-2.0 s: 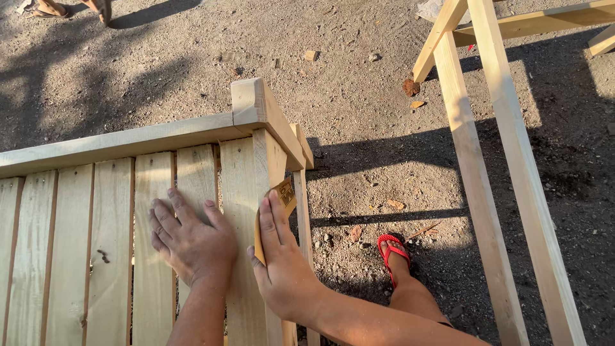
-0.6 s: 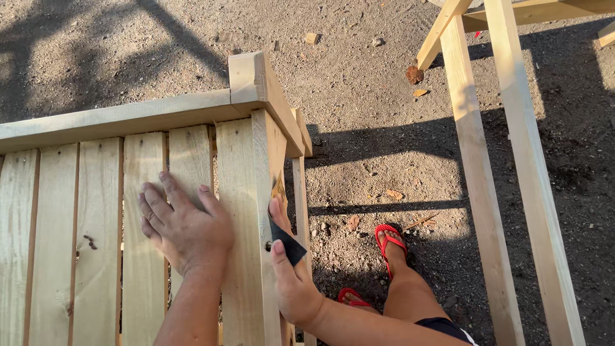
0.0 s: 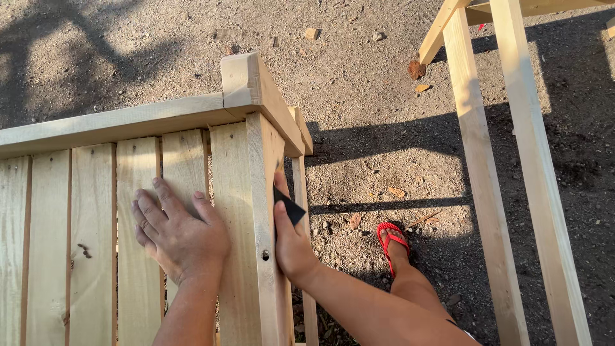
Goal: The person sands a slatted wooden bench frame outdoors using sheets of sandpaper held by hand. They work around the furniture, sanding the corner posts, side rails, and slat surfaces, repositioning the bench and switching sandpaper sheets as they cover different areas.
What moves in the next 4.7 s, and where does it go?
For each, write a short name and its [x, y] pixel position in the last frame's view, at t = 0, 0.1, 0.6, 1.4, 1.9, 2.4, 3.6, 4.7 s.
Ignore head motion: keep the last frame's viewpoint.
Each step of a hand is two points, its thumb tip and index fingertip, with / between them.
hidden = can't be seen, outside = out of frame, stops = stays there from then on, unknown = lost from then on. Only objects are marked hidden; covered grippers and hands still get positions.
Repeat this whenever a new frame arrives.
folded tan and black sandpaper sheet: [287, 204] [287, 157] [290, 156] [290, 165] [294, 154] [287, 169] [286, 150] [292, 152]
right hand: [278, 196]/[277, 171] [277, 169]/[269, 165] [282, 166]/[273, 173] [291, 145]/[278, 151] [287, 161]/[278, 169] [285, 184]/[276, 177] [293, 163]/[291, 161] [295, 159]/[289, 148]

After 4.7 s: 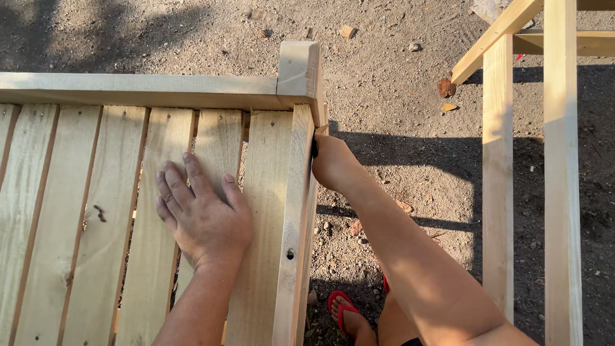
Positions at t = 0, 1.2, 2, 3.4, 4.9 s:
folded tan and black sandpaper sheet: [314, 149] [312, 219] [309, 132] [312, 271] outside
left hand: [227, 178]/[183, 156] [232, 177]/[186, 155] [240, 169]/[199, 149] [317, 298]/[288, 259] outside
right hand: [317, 157]/[312, 144] [317, 205]/[305, 186] [287, 197]/[291, 153] [311, 245]/[316, 259] [240, 335]/[230, 324]

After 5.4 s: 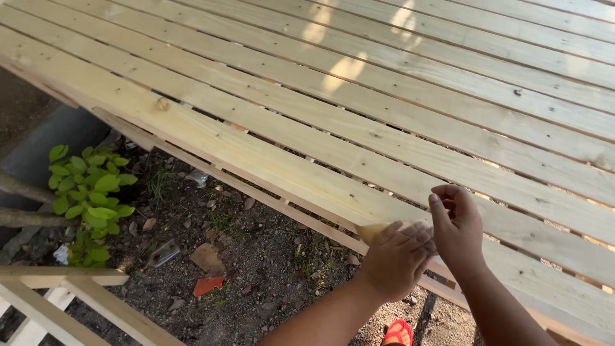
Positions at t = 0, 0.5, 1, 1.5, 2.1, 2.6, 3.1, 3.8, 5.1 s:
folded tan and black sandpaper sheet: [377, 234] [214, 159] [331, 202] [248, 174] [151, 124] [89, 101] [88, 99] [144, 126] [62, 85]
left hand: [413, 254]/[422, 241] [223, 153]/[217, 152] [326, 191]/[278, 201] [251, 167]/[215, 174] [149, 117]/[117, 123] [88, 93]/[57, 97] [106, 101]/[73, 102] [150, 126]/[131, 135] [74, 85]/[37, 87]
right hand: [433, 198]/[437, 194] [402, 160]/[401, 150] [363, 160]/[361, 145] [313, 160]/[308, 144] [198, 123]/[189, 106] [182, 121]/[177, 105] [188, 118]/[184, 109] [185, 113]/[187, 108] [118, 87]/[117, 70]

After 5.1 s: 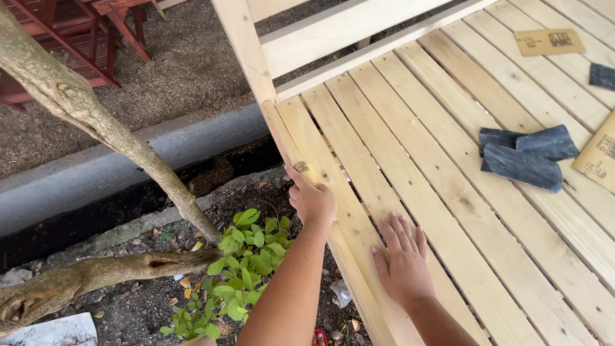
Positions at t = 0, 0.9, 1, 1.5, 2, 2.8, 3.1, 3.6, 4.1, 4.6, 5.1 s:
folded tan and black sandpaper sheet: [307, 179] [351, 254] [358, 275] [344, 247] [326, 217] [325, 211] [309, 184] [295, 173] [291, 182] [293, 177] [299, 176]
left hand: [319, 185]/[284, 166] [331, 227]/[312, 219] [320, 231]/[306, 222] [316, 197]/[300, 194] [314, 187]/[293, 185] [326, 188]/[287, 180] [314, 167]/[280, 159] [292, 144]/[286, 138] [287, 158]/[284, 149] [289, 154]/[286, 144] [294, 145]/[288, 137]
right hand: [377, 247]/[386, 220] [367, 214]/[375, 190] [368, 214]/[377, 190] [361, 208]/[371, 182] [359, 211]/[372, 184] [359, 213]/[362, 186] [331, 249]/[329, 199] [302, 210]/[310, 165] [302, 215]/[298, 173] [301, 209]/[299, 166] [306, 211]/[305, 166]

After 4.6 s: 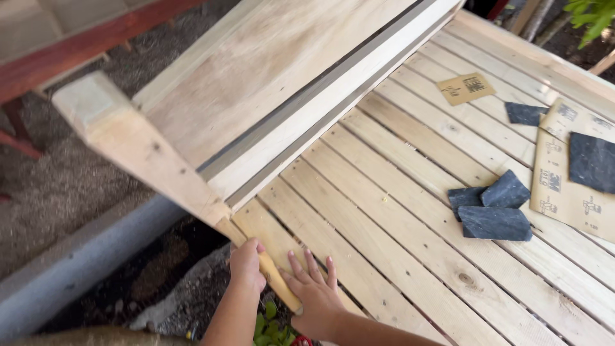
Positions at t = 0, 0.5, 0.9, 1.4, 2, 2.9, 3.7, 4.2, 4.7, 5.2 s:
folded tan and black sandpaper sheet: [274, 275] [280, 273] [286, 255] [310, 238] [313, 231] [298, 250] [305, 288] [312, 300] [304, 295] [265, 263]
left hand: [260, 245]/[251, 232] [263, 237]/[252, 226] [293, 249]/[265, 235] [315, 234]/[281, 239] [316, 235]/[283, 237] [292, 239]/[266, 239] [294, 265]/[258, 270] [309, 280]/[266, 284] [293, 267]/[243, 277] [281, 255]/[231, 273]
right hand: [298, 319]/[279, 267] [303, 318]/[285, 263] [318, 311]/[298, 254] [343, 296]/[327, 255] [352, 290]/[339, 245] [330, 301]/[310, 252] [337, 280]/[329, 248] stops

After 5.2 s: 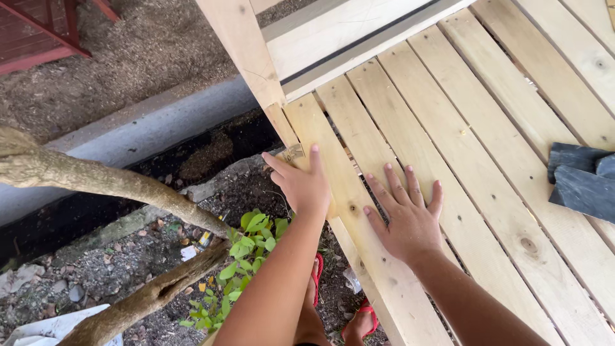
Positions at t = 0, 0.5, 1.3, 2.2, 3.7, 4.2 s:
folded tan and black sandpaper sheet: [303, 168] [333, 209] [299, 162] [287, 142] [286, 145] [364, 240]
left hand: [322, 165]/[268, 168] [322, 178]/[286, 174] [286, 135]/[267, 139] [285, 120]/[254, 121] [304, 168]/[287, 135] [357, 254]/[381, 242]
right hand: [368, 209]/[371, 174] [366, 211]/[369, 176] [366, 213]/[369, 178] [365, 211]/[369, 178] [418, 345]/[445, 311] outside/[443, 317]

